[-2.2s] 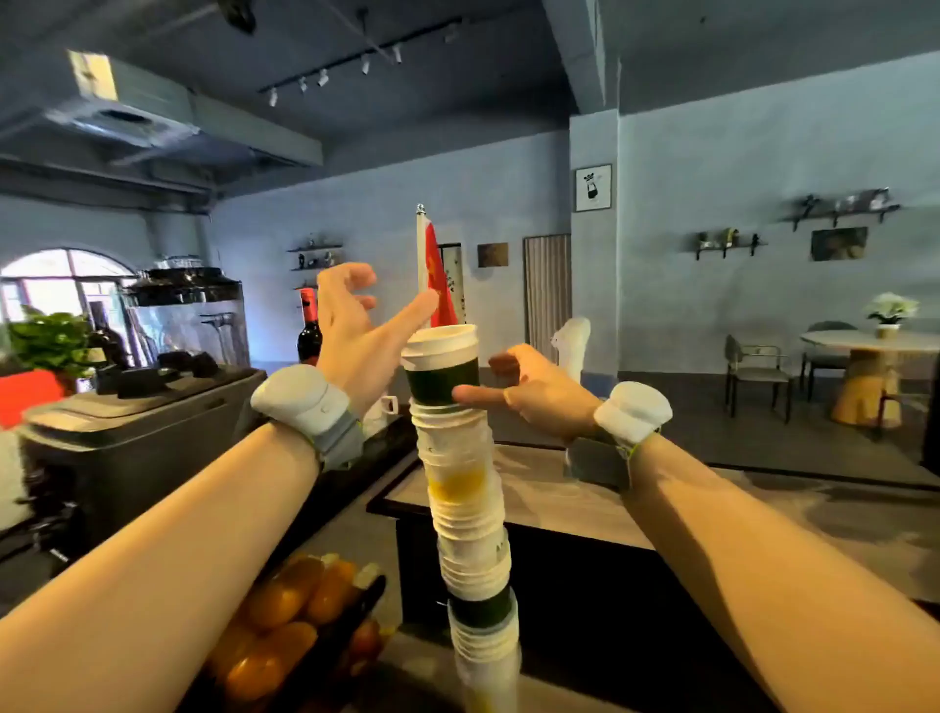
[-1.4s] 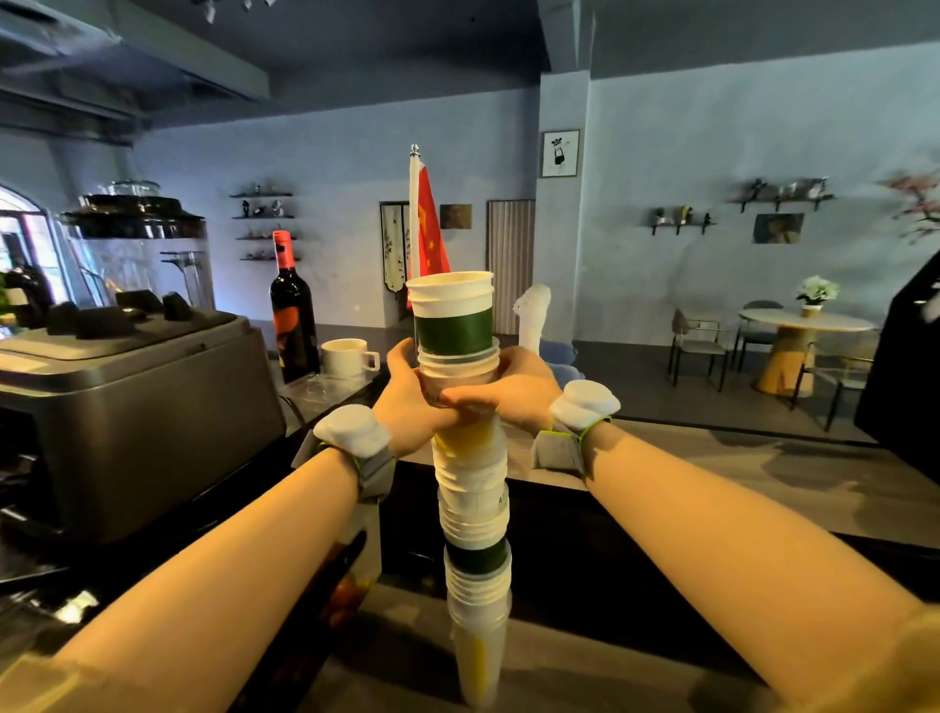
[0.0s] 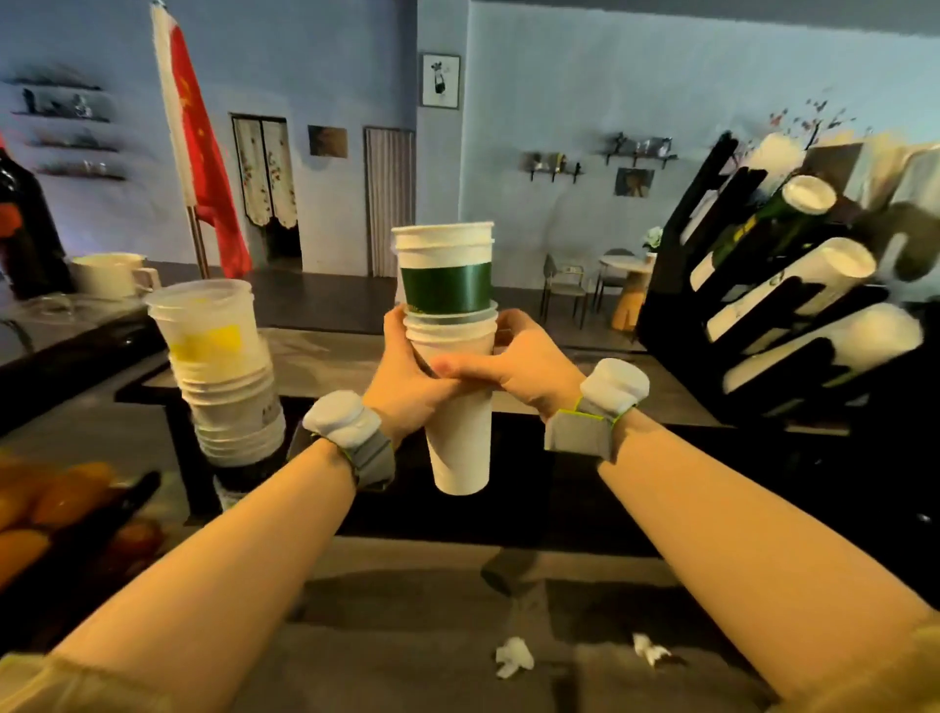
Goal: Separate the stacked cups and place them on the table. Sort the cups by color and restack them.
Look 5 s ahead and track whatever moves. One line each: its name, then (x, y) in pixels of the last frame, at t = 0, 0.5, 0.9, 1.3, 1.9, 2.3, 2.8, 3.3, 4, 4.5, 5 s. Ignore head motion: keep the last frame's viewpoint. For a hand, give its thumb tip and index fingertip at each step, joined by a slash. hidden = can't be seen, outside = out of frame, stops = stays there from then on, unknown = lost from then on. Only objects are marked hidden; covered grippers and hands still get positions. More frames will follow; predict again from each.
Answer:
pair of green paper cups: (445, 275) (527, 435) (569, 491) (592, 548) (555, 521) stops
clear printed plastic cup: (451, 319) (486, 511) (445, 515) (473, 538) (479, 535) (472, 516) (456, 504) (502, 530) (493, 550) (453, 547) (453, 547)
pair of white paper cups: (457, 409) (477, 577) (438, 584) (460, 596) (464, 564) (452, 567) (428, 552) (406, 537) (410, 543) (381, 532) (381, 532)
left hand: (480, 391)/(425, 310) (505, 561)/(458, 467) (458, 580)/(417, 501) (484, 608)/(446, 516) (490, 604)/(468, 506) (470, 613)/(455, 512) (451, 598)/(430, 497) (428, 565)/(387, 496) (425, 582)/(379, 504) (391, 483)/(356, 432) (260, 410)/(138, 349)
right hand: (443, 371)/(477, 327) (510, 421)/(523, 390) (546, 498)/(568, 460) (571, 564)/(603, 530) (508, 547)/(510, 509) (488, 549)/(492, 545) (487, 518)/(485, 522) (526, 544)/(516, 522) (491, 582)/(490, 566) (407, 461)/(410, 453) (232, 409)/(291, 346)

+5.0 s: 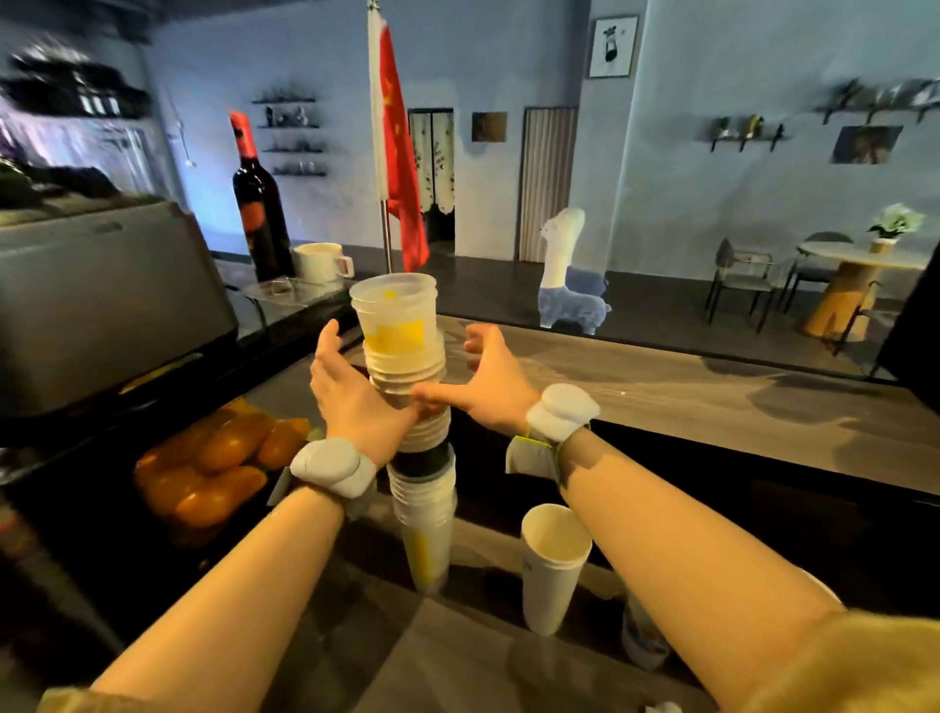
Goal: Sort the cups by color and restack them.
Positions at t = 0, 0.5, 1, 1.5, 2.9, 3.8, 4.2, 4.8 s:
frosted cup with yellow label: (395, 319) (395, 319) (408, 263) (520, 130) (617, 453) (752, 516) (751, 644) (706, 684)
clear printed plastic cup: hidden hidden (409, 297) (514, 179) (522, 528) (609, 534) (631, 572) (617, 603)
bunch of white paper cups: (408, 385) (408, 385) (413, 363) (496, 292) (474, 626) (562, 634) (581, 666) (566, 697)
left hand: (433, 397)/(341, 329) (429, 422)/(376, 365) (439, 420)/(387, 372) (522, 358)/(448, 275) (527, 617)/(503, 503) (620, 627)/(594, 509) (643, 671)/(610, 540) (627, 707)/(597, 567)
right hand: (412, 396)/(464, 335) (385, 400)/(424, 363) (396, 353)/(438, 319) (492, 255)/(515, 239) (626, 430)/(683, 431) (741, 502)/(820, 494) (733, 657)/(806, 662) (690, 712)/outside

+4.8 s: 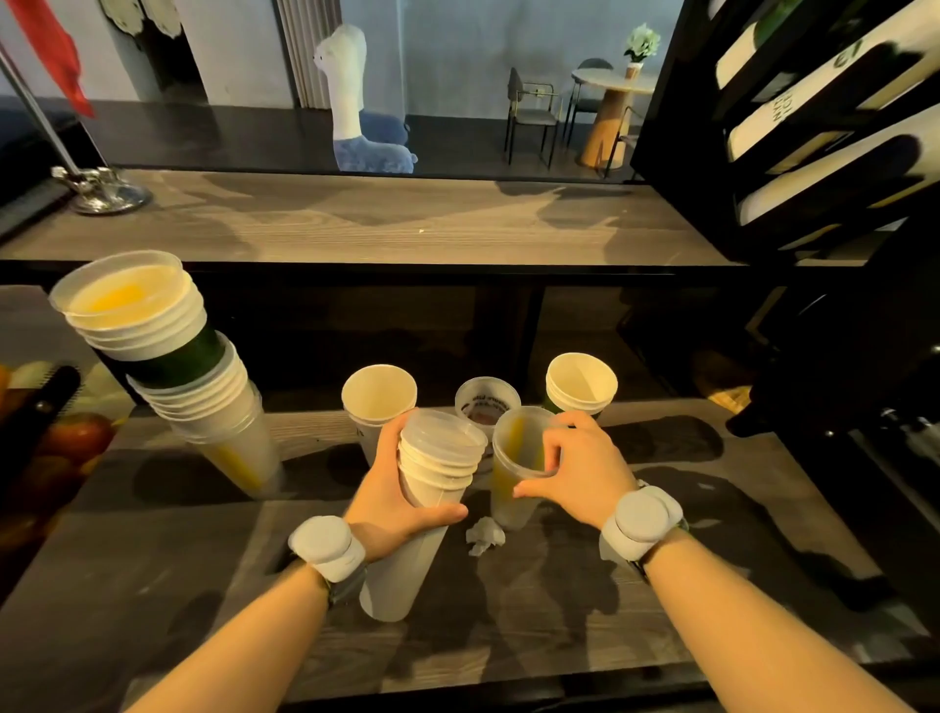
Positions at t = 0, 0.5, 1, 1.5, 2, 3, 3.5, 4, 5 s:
frosted cup with yellow label: (520, 468) (507, 476) stops
clear printed plastic cup: (442, 434) (430, 443) (437, 411) (463, 337) (414, 414) (487, 388) (482, 409) (495, 402) (495, 402)
clear printed plastic cup: hidden hidden hidden (420, 432) (411, 441) (487, 405) hidden hidden hidden
bunch of white paper cups: (414, 526) (399, 532) (379, 543) (384, 529) (378, 530) (346, 364) (337, 326) (377, 392) (347, 390)
left hand: (463, 511)/(420, 409) (451, 522)/(406, 412) (438, 525)/(396, 416) (442, 507)/(398, 408) (437, 506)/(391, 395) (380, 331)/(296, 237) (381, 329)/(285, 259) (391, 409)/(331, 332) (210, 370)/(66, 319)
right hand: (513, 492)/(554, 476) (476, 498)/(493, 436) (472, 382)/(472, 384) (513, 304)/(512, 307) (421, 445)/(441, 442) (496, 398)/(495, 402) (471, 387)/(465, 383) (414, 353)/(412, 357) (157, 353)/(147, 298)

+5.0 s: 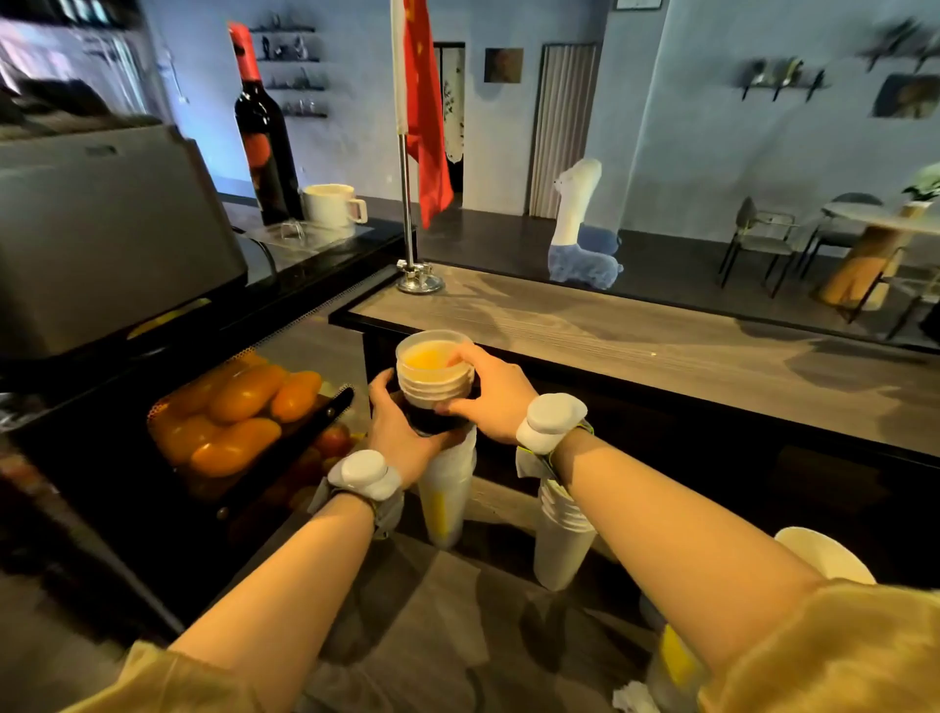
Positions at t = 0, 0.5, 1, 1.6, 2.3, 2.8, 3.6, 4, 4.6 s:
frosted cup with yellow label: (435, 356) (442, 351) (512, 219) (717, 361) (808, 431) (822, 457) (728, 619) stops
bunch of green paper cups: (436, 401) (442, 397) (484, 294) (656, 461) (639, 559) (610, 547) (636, 540) (678, 522) (881, 435)
left hand: (465, 431)/(392, 367) (472, 423)/(417, 380) (518, 356)/(456, 275) (724, 464)/(679, 356) (711, 563)/(670, 454) (676, 548)/(633, 440) (701, 572)/(661, 460) (737, 595)/(725, 466) (909, 514)/(909, 360)
right hand: (440, 409)/(446, 367) (449, 397)/(461, 367) (518, 280)/(536, 254) (726, 398)/(755, 409) (922, 406)/(908, 431) (873, 416)/(898, 468) (730, 653)/(758, 592) (759, 553)/(763, 563) (916, 472)/outside

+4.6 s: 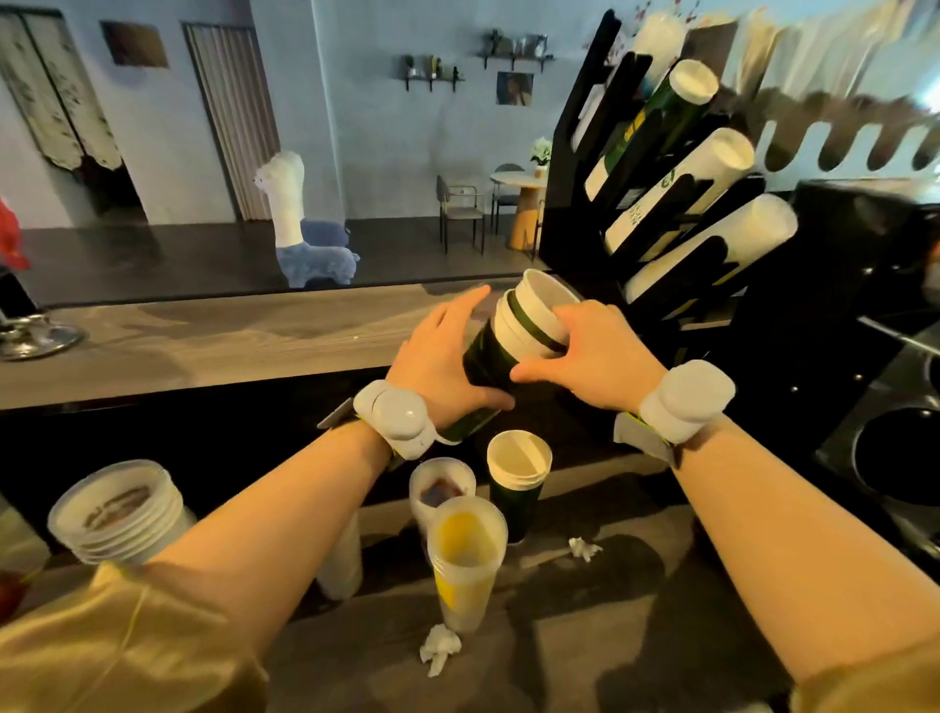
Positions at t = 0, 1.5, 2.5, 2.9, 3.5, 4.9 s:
bunch of green paper cups: (507, 345) (484, 478) stops
clear printed plastic cup: (112, 503) (112, 503) (110, 501) (110, 503) (62, 354) (411, 374)
pair of green paper cups: hidden hidden (124, 533) (124, 535) (72, 394) (331, 499)
white paper cup with green lettering: hidden hidden (132, 552) (132, 555) (75, 470) (293, 580)
left hand: (517, 398)/(489, 289) (225, 427)/(153, 366) (145, 567)/(91, 530) (144, 570)/(91, 536) (157, 536)/(43, 464) (333, 610)/(282, 534)
right hand: (509, 368)/(547, 356) (244, 464)/(249, 446) (146, 543)/(134, 522) (153, 540)/(145, 519) (97, 424)/(125, 398) (435, 354)/(455, 353)

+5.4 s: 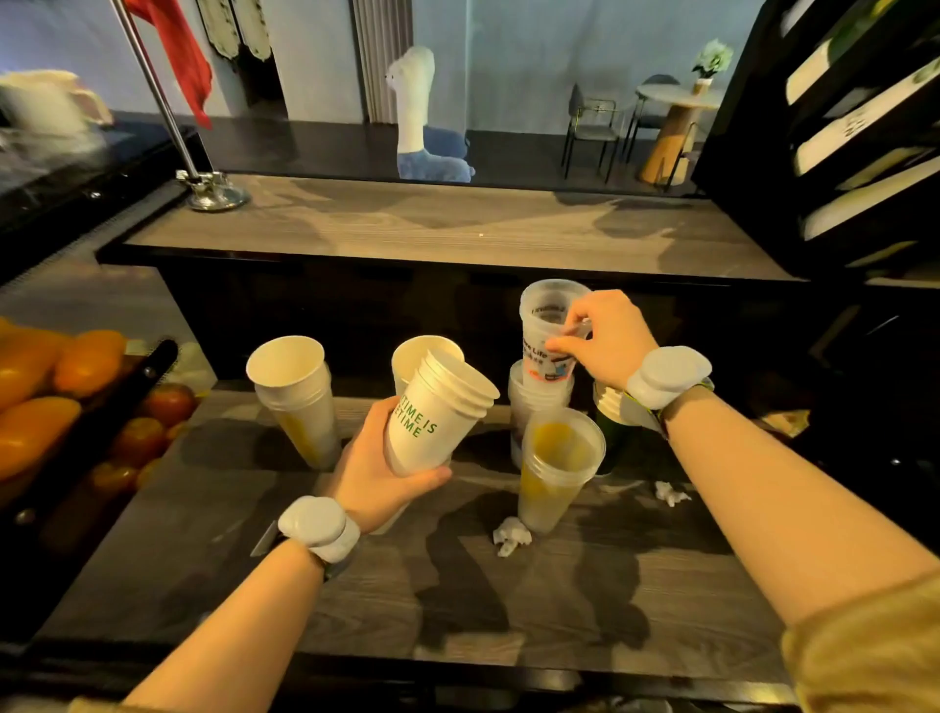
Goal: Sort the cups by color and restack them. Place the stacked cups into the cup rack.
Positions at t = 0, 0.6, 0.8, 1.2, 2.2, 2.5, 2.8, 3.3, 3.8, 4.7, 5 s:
clear printed plastic cup: (551, 335) (543, 389) hidden hidden (549, 390) stops
pair of green paper cups: (460, 382) (483, 380) (497, 374) (505, 353) (547, 198) (627, 214) (673, 271) (663, 331) (653, 341) (636, 357) (636, 357)
white paper cup with green lettering: (421, 438) (443, 431) (465, 427) (449, 431) (385, 329) (378, 262) (407, 280) (425, 331) (433, 359) stops
left hand: (449, 472)/(413, 398) (479, 476)/(436, 392) (495, 482)/(453, 382) (471, 474)/(438, 391) (416, 358)/(380, 278) (424, 275)/(362, 221) (451, 305)/(387, 237) (452, 371)/(408, 309) (437, 374)/(388, 306) (309, 433)/(238, 376) (314, 431)/(263, 373)
right hand: (547, 345)/(570, 345) (528, 363)/(531, 372) (489, 395)/(488, 392) (497, 388)/(510, 369) (619, 174)/(604, 172) (660, 181)/(690, 184) (678, 243)/(700, 205) (639, 344)/(653, 323) (546, 336)/(553, 313) (272, 425)/(337, 358) (250, 405)/(300, 353)

